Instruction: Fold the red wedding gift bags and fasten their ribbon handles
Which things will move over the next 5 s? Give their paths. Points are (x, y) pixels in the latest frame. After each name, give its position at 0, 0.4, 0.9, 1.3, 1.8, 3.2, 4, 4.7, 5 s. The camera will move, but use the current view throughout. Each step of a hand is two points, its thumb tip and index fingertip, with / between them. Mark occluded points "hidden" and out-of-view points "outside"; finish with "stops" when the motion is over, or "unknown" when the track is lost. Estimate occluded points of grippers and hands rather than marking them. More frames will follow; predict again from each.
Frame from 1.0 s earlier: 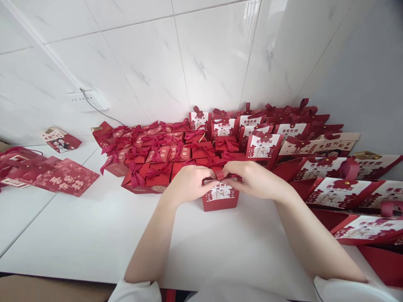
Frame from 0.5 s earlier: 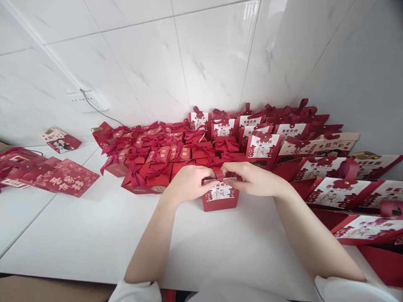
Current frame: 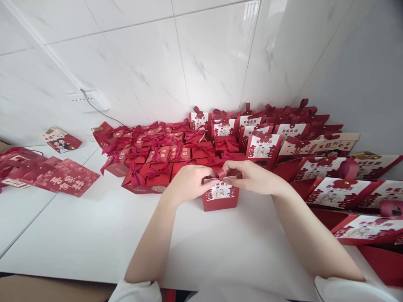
right hand: (227, 179)/(224, 179) (226, 178)/(227, 183) (229, 179)/(232, 184) (228, 179)/(227, 182) (226, 180)/(221, 181) (223, 175)/(224, 177) (222, 177)/(224, 180) (229, 178)/(228, 183) (225, 178)/(223, 178)

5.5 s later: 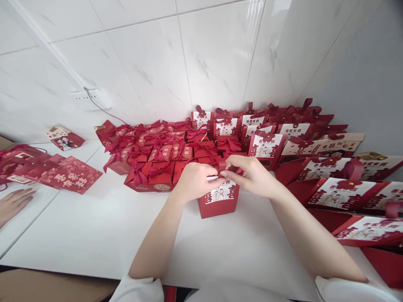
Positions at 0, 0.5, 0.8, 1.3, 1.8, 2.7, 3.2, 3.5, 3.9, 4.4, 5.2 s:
red wedding gift bag with white card and ribbon handle: (219, 197) (223, 192) (224, 192) (225, 192) (215, 205) (229, 154) (225, 158) (224, 159) (221, 160) (218, 154) (216, 161)
left hand: (223, 178)/(207, 185) (222, 180)/(217, 182) (227, 179)/(223, 181) (229, 182)/(210, 188) (204, 166)/(203, 163) (209, 163)/(209, 139) (211, 169)/(216, 158) (204, 166)/(201, 158) (207, 188)/(207, 178) (205, 175)/(204, 176) (203, 179)/(203, 175)
right hand: (223, 173)/(229, 176) (226, 173)/(231, 177) (226, 173)/(220, 168) (226, 169)/(225, 173) (238, 220)/(206, 185) (231, 182)/(243, 125) (236, 162)/(235, 153) (237, 165)/(236, 164) (234, 171)/(233, 175) (235, 165)/(236, 169) (233, 173)/(228, 177)

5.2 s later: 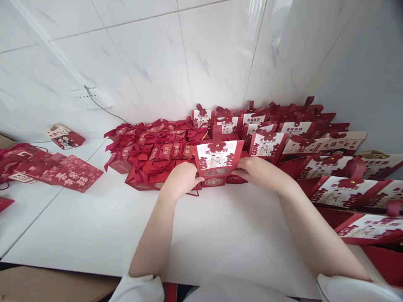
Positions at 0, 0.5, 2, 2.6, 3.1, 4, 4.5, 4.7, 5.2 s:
red wedding gift bag with white card and ribbon handle: (217, 159) (226, 147) (222, 146) (224, 144) (223, 146) (221, 151) (225, 155) (226, 155) (227, 163)
left hand: (204, 177)/(204, 174) (209, 167)/(199, 176) (192, 150)/(196, 165) (197, 149)/(196, 164) unknown
right hand: (234, 171)/(229, 175) (243, 178)/(238, 181) (249, 164)/(250, 178) (252, 147)/(250, 159) (251, 148)/(250, 158) (249, 149)/(250, 142) (252, 146)/(242, 143) (252, 148)/(241, 140) (247, 151)/(238, 153)

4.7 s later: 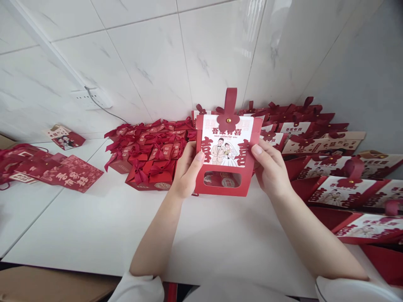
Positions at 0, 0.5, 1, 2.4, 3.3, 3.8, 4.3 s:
red wedding gift bag with white card and ribbon handle: (225, 155) (226, 162) (221, 168) (225, 172) (228, 170) stops
left hand: (202, 154)/(208, 142) (205, 155)/(209, 145) (206, 153)/(193, 134) (195, 150)/(194, 139) (203, 154)/(205, 140) (204, 154)/(206, 141) (205, 151)/(208, 149)
right hand: (251, 148)/(240, 140) (246, 151)/(238, 153) (239, 153)/(251, 132) (246, 149)/(250, 134) (253, 147)/(255, 134) stops

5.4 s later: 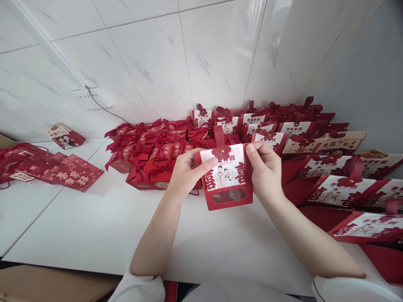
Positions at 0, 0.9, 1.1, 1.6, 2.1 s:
red wedding gift bag with white card and ribbon handle: (225, 176) (219, 184) (221, 184) (232, 175) (221, 180)
left hand: (215, 159)/(214, 155) (216, 160)/(212, 164) (217, 160)/(212, 165) (207, 152)/(211, 155) (200, 149)/(203, 156)
right hand: (249, 146)/(246, 154) (234, 155)/(232, 163) (234, 155)/(234, 164) (249, 144)/(244, 153) (246, 149)/(252, 170)

